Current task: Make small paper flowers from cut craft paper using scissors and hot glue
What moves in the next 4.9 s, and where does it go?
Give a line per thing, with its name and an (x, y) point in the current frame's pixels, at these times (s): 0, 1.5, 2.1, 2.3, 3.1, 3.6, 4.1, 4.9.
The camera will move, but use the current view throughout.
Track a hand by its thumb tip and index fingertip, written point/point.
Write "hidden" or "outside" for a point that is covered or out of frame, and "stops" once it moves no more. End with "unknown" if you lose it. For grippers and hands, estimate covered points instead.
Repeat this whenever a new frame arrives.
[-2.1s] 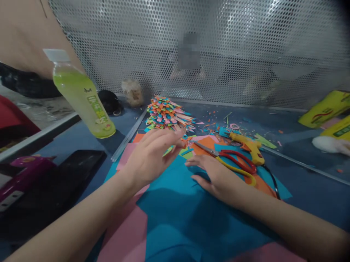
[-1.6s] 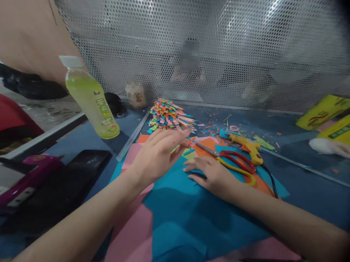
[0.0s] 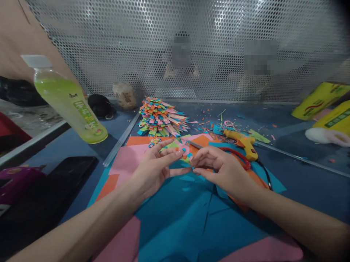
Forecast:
small pink, orange and blue paper flower: (186, 154) (193, 160) (202, 175) (207, 184) (208, 178) (206, 177) (205, 178) (203, 176)
left hand: (180, 152)/(176, 139) (190, 161)/(180, 139) (196, 180)/(199, 151) (199, 189)/(202, 150) (201, 186)/(202, 143) (196, 184)/(214, 153) (196, 184)/(211, 152) (196, 182)/(214, 149)
right hand: (195, 171)/(194, 163) (210, 154)/(218, 145) (210, 159)/(218, 149) (207, 160)/(214, 149) (207, 166)/(210, 156) (214, 172)/(225, 156) (214, 174)/(224, 159) (214, 175)/(222, 164)

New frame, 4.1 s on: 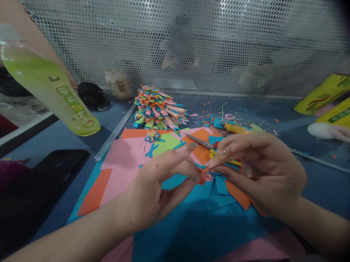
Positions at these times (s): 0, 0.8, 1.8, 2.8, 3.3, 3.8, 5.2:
small pink, orange and blue paper flower: (207, 175) (205, 173) (203, 170) (202, 168) (201, 170) (206, 172) (205, 171)
left hand: (196, 181)/(219, 145) (195, 180)/(224, 141) (192, 177)/(214, 140) (193, 173)/(217, 142) (178, 186)/(202, 186) (183, 184)/(204, 190) (185, 187)/(206, 190)
right hand: (216, 170)/(230, 154) (215, 172)/(227, 159) (217, 169)/(224, 162) (220, 170)/(224, 166) (215, 188)/(217, 189) (227, 180)/(220, 188) (226, 182)/(215, 184)

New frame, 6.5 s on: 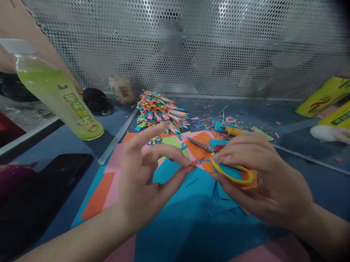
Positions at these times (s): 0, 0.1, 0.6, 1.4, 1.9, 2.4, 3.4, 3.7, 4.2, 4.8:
small pink, orange and blue paper flower: (198, 162) (195, 158) (197, 158) (202, 168) (202, 168) (203, 168) (213, 188) (217, 190) (214, 187) (204, 169)
left hand: (188, 166)/(177, 128) (189, 160)/(170, 124) (196, 158)/(180, 138) (190, 162)/(181, 133) (191, 165)/(185, 139) (191, 168)/(184, 136) (191, 190)/(209, 193) (196, 197)/(208, 197) (202, 196)/(207, 197) (193, 176)/(170, 133)
right hand: (218, 174)/(219, 167) (212, 168)/(216, 146) (205, 169)/(205, 165) (205, 166)/(211, 169) (205, 166)/(211, 169) (207, 165)/(212, 167) (219, 182)/(213, 186) (222, 185)/(211, 188) (221, 181)/(214, 186) (210, 173)/(213, 171)

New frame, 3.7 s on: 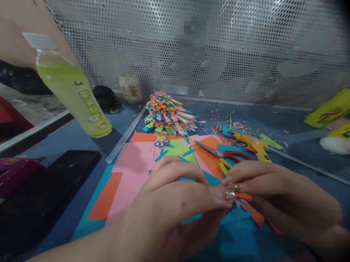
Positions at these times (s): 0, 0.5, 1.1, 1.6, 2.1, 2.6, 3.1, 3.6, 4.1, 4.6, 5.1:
small pink, orange and blue paper flower: (238, 198) (237, 195) (226, 175) (219, 171) (217, 169) (210, 175) (212, 179) (215, 172) (231, 170) (236, 195) (234, 194)
left hand: (216, 204)/(231, 205) (226, 204)/(233, 205) (212, 181)/(195, 135) (211, 171)/(190, 134) (208, 168)/(191, 135) (208, 161)/(191, 134) (206, 162)/(195, 140) (209, 171)/(197, 141) (198, 176)/(195, 138) (205, 200)/(227, 199) (207, 197)/(232, 196)
right hand: (240, 193)/(233, 196) (240, 189)/(237, 194) (229, 180)/(233, 177) (223, 175)/(226, 174) (221, 171)/(225, 171) (216, 177)/(218, 176) (215, 180)/(217, 180) (219, 174)/(221, 173) (241, 181)/(234, 178) (275, 222)/(243, 209) (273, 233)/(243, 209)

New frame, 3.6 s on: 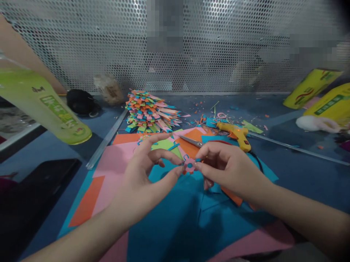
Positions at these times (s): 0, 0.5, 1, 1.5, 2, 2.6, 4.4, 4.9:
small pink, orange and blue paper flower: (189, 165) (199, 161) (200, 184) (198, 184) (198, 184) (199, 184) (192, 177) (192, 176)
left hand: (182, 165)/(171, 137) (169, 171)/(155, 136) (175, 193)/(187, 190) (176, 191)/(190, 187) (175, 192)/(192, 195) (174, 196)/(185, 198) unknown
right hand: (193, 166)/(197, 165) (209, 170)/(200, 168) (230, 204)/(209, 196) (230, 213)/(207, 196) (234, 207)/(203, 196) (235, 208)/(200, 182) (213, 203)/(198, 190) (213, 199)/(200, 189)

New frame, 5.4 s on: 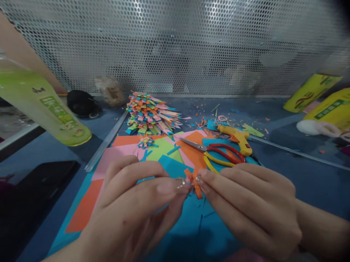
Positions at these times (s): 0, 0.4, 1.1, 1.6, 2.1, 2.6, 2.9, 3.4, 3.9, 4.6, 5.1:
small pink, orange and blue paper flower: (194, 182) (194, 183) (194, 182) (192, 170) (189, 176) (189, 173) (189, 172) (190, 172) (190, 173) (192, 168) (208, 172)
right hand: (214, 210)/(202, 198) (215, 211)/(203, 200) (216, 207)/(205, 198) (204, 177)/(199, 176) (192, 178)/(197, 175) (193, 173)/(199, 174) (194, 173)/(200, 173) (194, 172)/(199, 172) (194, 174)/(198, 174) (196, 170)/(201, 168) (208, 177)/(206, 185)

